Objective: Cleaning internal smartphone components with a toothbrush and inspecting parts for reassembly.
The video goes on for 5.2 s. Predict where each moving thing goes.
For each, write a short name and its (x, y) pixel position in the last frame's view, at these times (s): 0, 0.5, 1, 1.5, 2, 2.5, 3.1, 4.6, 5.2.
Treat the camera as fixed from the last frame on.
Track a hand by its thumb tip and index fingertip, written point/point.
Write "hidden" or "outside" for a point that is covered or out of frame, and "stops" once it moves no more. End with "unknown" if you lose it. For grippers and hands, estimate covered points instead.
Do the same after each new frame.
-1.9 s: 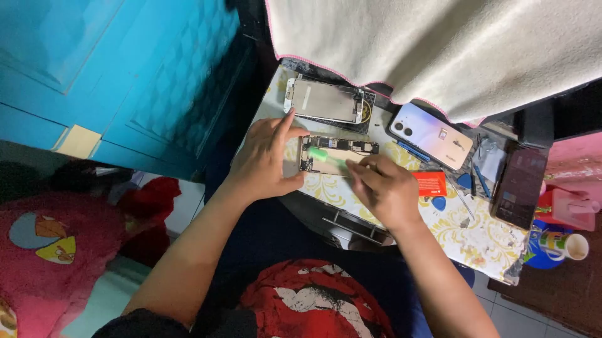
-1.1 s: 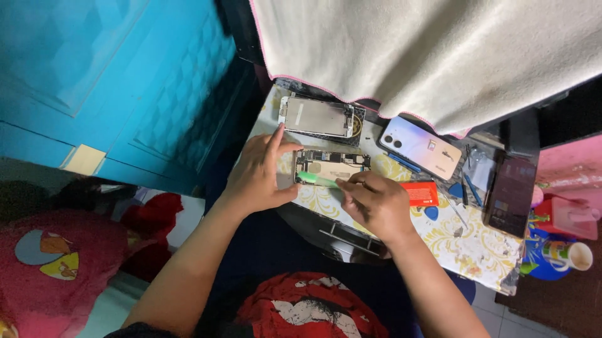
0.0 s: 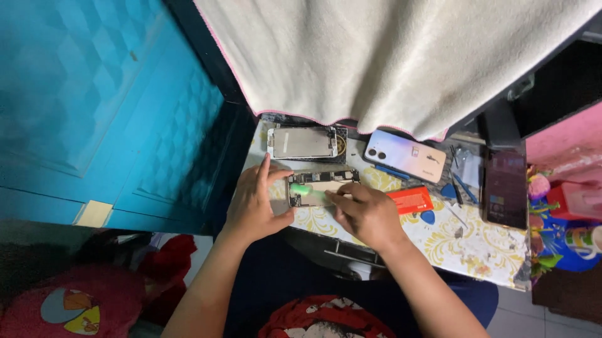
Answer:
green toothbrush: (324, 195) (323, 196) (323, 194) (325, 191) (330, 194) (328, 197) (330, 195) (342, 189) (341, 193)
left hand: (293, 209)/(270, 153) (294, 211)/(271, 153) (291, 211)/(270, 154) (291, 212)/(271, 155) (292, 212)/(274, 155) (295, 208)/(288, 154) (302, 209)/(286, 157) (319, 205)/(312, 159) (319, 205)/(307, 159)
right hand: (338, 203)/(331, 198) (336, 205)/(328, 201) (334, 202)/(331, 200) (335, 204)/(333, 200) (341, 209)/(339, 203) (338, 210)/(336, 205) (341, 208)/(337, 204) (352, 207)/(351, 202) (352, 211)/(348, 205)

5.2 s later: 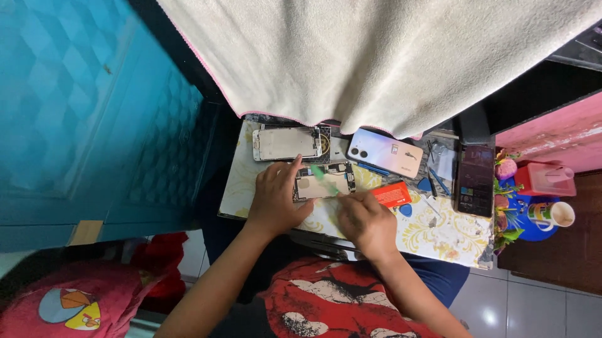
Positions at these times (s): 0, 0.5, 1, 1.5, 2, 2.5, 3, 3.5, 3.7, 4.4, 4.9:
green toothbrush: (334, 190) (346, 189) (351, 190) (354, 192) (345, 197) (353, 192) (348, 192) (352, 198) (352, 209) (352, 210) (349, 203)
opened phone chassis with exposed circuitry: (321, 182) (319, 183) (321, 183) (320, 184) (320, 185) (320, 184) (305, 189) (305, 188) (304, 189) (299, 184) (301, 189)
left hand: (312, 201)/(300, 156) (311, 202)/(300, 155) (313, 202)/(300, 155) (313, 204)/(301, 156) (313, 204)/(302, 157) (315, 205)/(319, 166) (327, 204)/(326, 162) (327, 205)/(324, 162) (328, 205)/(325, 162) (322, 200)/(316, 159) (322, 203)/(320, 160)
right hand: (344, 206)/(341, 201) (353, 208)/(353, 203) (361, 208)/(359, 203) (362, 209)/(362, 204) (354, 213)/(352, 208) (358, 210)/(356, 205) (356, 209)/(353, 205) (361, 213)/(360, 210) (359, 226)/(358, 221) (364, 235)/(360, 219) (360, 219)/(353, 208)

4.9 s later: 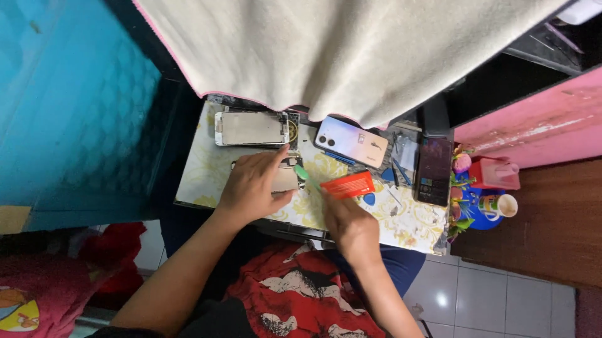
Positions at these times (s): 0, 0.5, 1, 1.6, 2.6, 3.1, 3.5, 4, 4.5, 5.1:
green toothbrush: (319, 190) (322, 198) (318, 196) (316, 192) (321, 188) (319, 193) (325, 195) (310, 198) (313, 196) (292, 203)
left hand: (292, 190)/(290, 145) (291, 190)/(289, 144) (292, 188)/(285, 144) (290, 192)/(288, 145) (278, 193)/(280, 176) (243, 170)/(247, 167) (258, 197)/(246, 149) (262, 194)/(238, 143) stops
right hand: (329, 206)/(322, 195) (331, 212)/(328, 202) (327, 217)/(324, 199) (324, 205)/(324, 204) (327, 205)/(325, 195) (325, 206)/(324, 201) (338, 213)/(331, 202) (322, 216)/(313, 200) (323, 215)/(321, 204) (309, 224)/(299, 205)

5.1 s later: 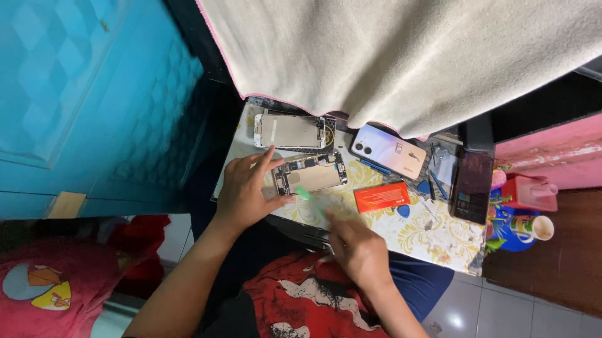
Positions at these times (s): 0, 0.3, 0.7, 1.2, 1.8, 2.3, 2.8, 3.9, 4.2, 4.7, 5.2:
green toothbrush: (321, 209) (313, 211) (319, 205) (313, 201) (298, 199) (300, 194) (300, 189) (308, 178) (309, 178) (307, 181) (303, 186)
left hand: (291, 200)/(272, 146) (291, 201)/(271, 147) (277, 196)/(268, 148) (276, 193)/(260, 145) stops
right hand: (336, 233)/(329, 213) (329, 234)/(321, 214) (333, 229)/(326, 207) (328, 224)/(320, 203) (312, 215)/(304, 205) (313, 210)/(306, 199) (313, 204)/(303, 194) (320, 195)/(312, 180) (319, 194)/(312, 180) (319, 195)/(311, 183) (315, 199)/(308, 190)

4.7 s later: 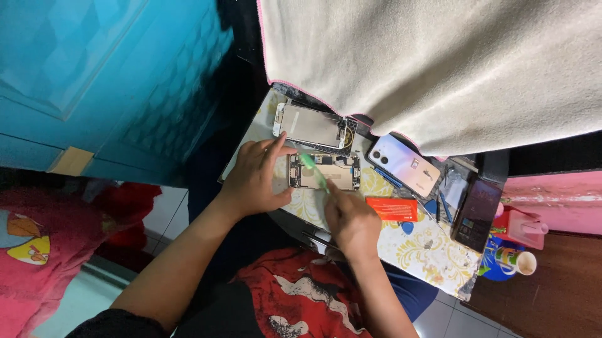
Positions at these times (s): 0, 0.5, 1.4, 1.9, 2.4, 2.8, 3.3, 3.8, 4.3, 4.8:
green toothbrush: (324, 180) (318, 184) (328, 186) (321, 199) (328, 200) (320, 201) (325, 182) (318, 183) (324, 186) (337, 191)
right hand: (333, 196)/(327, 182) (328, 199)/(322, 189) (338, 201)/(334, 193) (334, 211)/(329, 207) (340, 215)/(336, 208) (333, 218)/(327, 209) (334, 197)/(327, 184) (328, 200)/(322, 185) (331, 203)/(327, 190) (341, 207)/(340, 198)

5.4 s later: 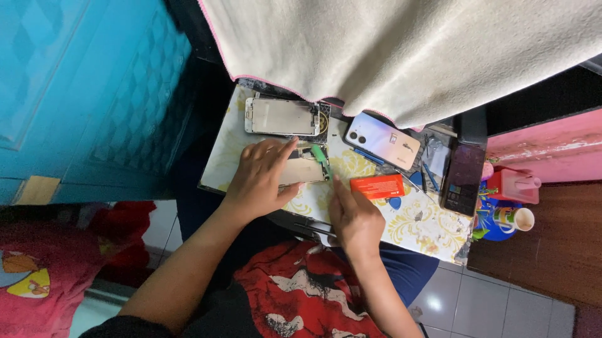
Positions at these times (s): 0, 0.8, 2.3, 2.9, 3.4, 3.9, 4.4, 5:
green toothbrush: (331, 175) (344, 197) (300, 197) (290, 187) (292, 176) (298, 173) (297, 173) (291, 173)
left hand: (299, 182)/(297, 137) (300, 182)/(297, 137) (271, 184)/(261, 138) (271, 184)/(257, 136) (269, 184)/(253, 137) (271, 182)/(270, 172) stops
right hand: (340, 192)/(335, 179) (352, 213)/(351, 207) (314, 213)/(308, 203) (303, 203)/(296, 195) (308, 192)/(299, 185) (316, 188)/(305, 177) (311, 188)/(301, 176) (306, 187)/(294, 176)

